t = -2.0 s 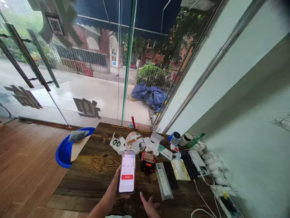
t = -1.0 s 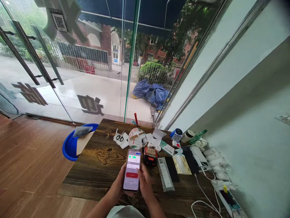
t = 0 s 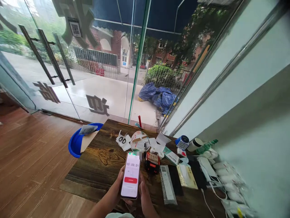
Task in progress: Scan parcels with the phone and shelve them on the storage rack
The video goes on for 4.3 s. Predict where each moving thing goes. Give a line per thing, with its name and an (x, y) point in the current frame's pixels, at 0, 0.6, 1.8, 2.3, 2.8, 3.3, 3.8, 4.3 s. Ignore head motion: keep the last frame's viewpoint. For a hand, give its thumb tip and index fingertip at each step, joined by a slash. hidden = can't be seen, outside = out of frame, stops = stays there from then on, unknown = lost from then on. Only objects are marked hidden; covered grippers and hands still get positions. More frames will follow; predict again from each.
smartphone: (131, 176) (112, 170) hidden hidden hidden hidden hidden hidden
left hand: (125, 171)/(128, 162) (104, 196)/(103, 161) unknown
right hand: (142, 180)/(136, 170) (126, 157)/(115, 157) unknown

